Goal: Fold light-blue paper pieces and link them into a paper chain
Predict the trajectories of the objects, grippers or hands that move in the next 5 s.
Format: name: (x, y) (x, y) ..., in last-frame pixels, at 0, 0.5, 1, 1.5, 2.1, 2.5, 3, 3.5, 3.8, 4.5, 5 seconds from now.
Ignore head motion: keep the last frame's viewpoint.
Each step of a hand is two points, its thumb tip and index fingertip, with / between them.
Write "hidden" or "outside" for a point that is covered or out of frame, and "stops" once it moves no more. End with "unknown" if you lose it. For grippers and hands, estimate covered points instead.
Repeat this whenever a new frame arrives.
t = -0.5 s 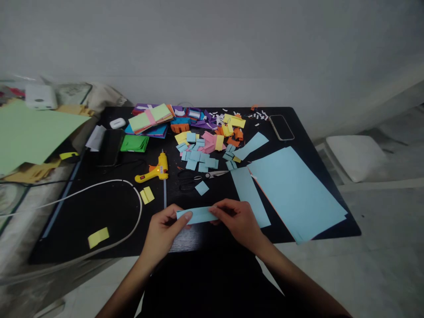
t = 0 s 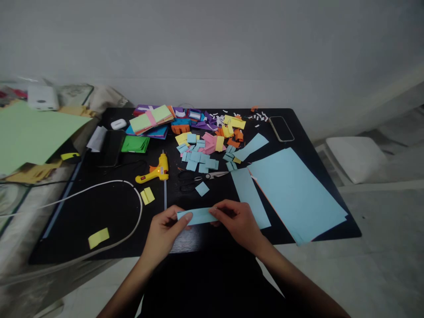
light-blue folded paper strip: (198, 216) (198, 215) (200, 214) (201, 213) (202, 213) (202, 212) (203, 209) stops
left hand: (190, 213)/(188, 224) (189, 211)/(188, 217) (188, 210)/(188, 217) (188, 210)/(188, 217) (186, 208)/(188, 218) (186, 208)/(189, 218) (189, 209)/(190, 217) (189, 208)/(190, 213) (190, 208)/(190, 208) (186, 213)/(192, 206) (186, 208)/(181, 202)
right hand: (208, 209)/(209, 214) (208, 208)/(209, 214) (211, 206)/(211, 210) (212, 204)/(213, 209) (213, 204)/(213, 209) (213, 204)/(213, 209) (215, 202)/(215, 207) stops

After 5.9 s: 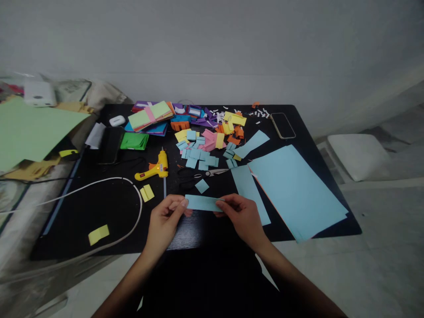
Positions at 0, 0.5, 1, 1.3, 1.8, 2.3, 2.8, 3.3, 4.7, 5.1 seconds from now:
light-blue folded paper strip: (204, 203) (203, 205) (207, 209) (209, 212) (209, 215) (207, 217) (206, 218) (211, 226) (209, 228) (207, 237)
left hand: (188, 200)/(188, 203) (188, 201)/(187, 204) (192, 205)/(192, 207) (194, 206)/(193, 209) (194, 207)/(194, 210) (194, 207)/(195, 209) (196, 206)/(195, 211) (203, 213)/(204, 219) (202, 211)/(202, 220) (199, 219)/(200, 226)
right hand: (214, 200)/(216, 203) (213, 201)/(216, 206) (213, 205)/(213, 205) (209, 210)/(210, 209) (207, 214)/(208, 213) (205, 217)/(207, 215) (205, 218)/(207, 217) (203, 214)/(204, 213) (204, 212)/(206, 214) (202, 219)/(202, 221)

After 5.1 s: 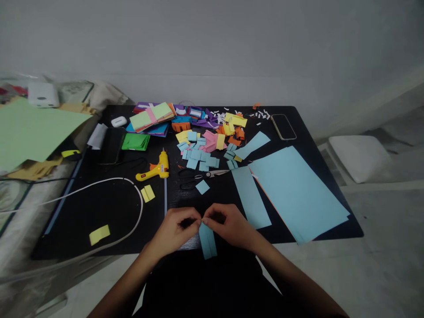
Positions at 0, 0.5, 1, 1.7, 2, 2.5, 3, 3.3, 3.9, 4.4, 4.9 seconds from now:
light-blue folded paper strip: (207, 238) (207, 218) (206, 218) (200, 224) (199, 220) (198, 214) (197, 214) (197, 217) (194, 215) (193, 213) (192, 218)
left hand: (200, 220)/(201, 227) (196, 213)/(199, 205) (198, 215)/(203, 210) (197, 217)/(206, 212) (189, 225)/(204, 209) (195, 217)/(198, 207) (192, 212)/(195, 209) (198, 214)/(201, 212) (197, 212)/(200, 207) (196, 211)/(200, 206) (191, 220)/(207, 209)
right hand: (202, 220)/(202, 223) (213, 198)/(212, 201) (213, 204)/(210, 194) (207, 215)/(203, 202) (207, 212)/(205, 200) (208, 211)/(207, 197) (209, 205)/(209, 204) (207, 206)/(209, 206) (202, 210)/(205, 210) (201, 208)/(204, 209) (202, 208)/(204, 207)

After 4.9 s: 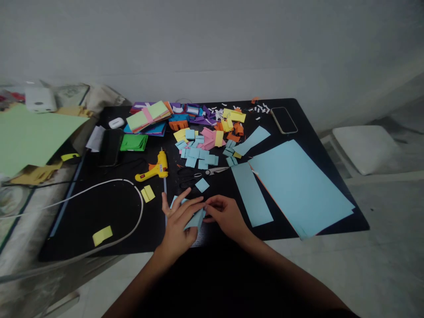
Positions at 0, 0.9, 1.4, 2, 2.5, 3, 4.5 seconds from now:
left hand: (192, 219)/(206, 207) (193, 212)/(198, 205) (194, 209)/(198, 204) stops

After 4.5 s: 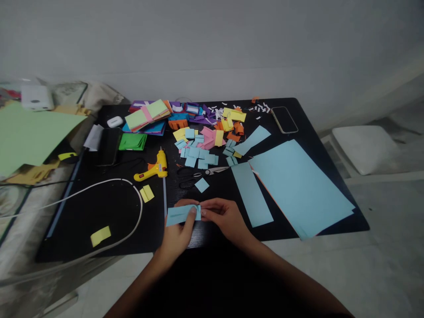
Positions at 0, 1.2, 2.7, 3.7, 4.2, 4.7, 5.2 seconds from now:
light-blue folded paper strip: (184, 214) (188, 215) (192, 214) (191, 213) (192, 217) (197, 230) (204, 231)
left hand: (193, 207)/(197, 205) (195, 208)/(196, 206) (195, 211)/(197, 207) (194, 212)/(194, 206) (196, 222)/(198, 206) (194, 211)/(197, 210) (198, 211)/(198, 213)

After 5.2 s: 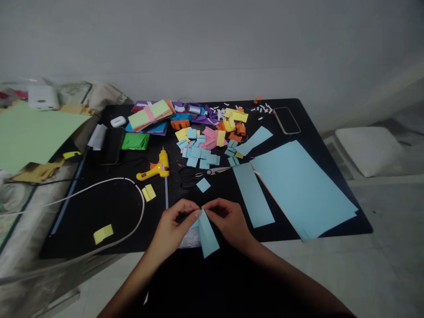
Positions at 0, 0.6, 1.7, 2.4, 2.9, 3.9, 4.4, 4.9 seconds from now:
left hand: (200, 211)/(200, 213) (201, 209)/(201, 211) (202, 218)/(202, 221) (199, 215)/(201, 221) (199, 214)/(201, 212) (200, 215)/(203, 212) (200, 216)/(201, 221) (201, 215)/(202, 225)
right hand: (202, 211)/(202, 210) (204, 210)/(203, 209) (204, 215)/(203, 214) stops

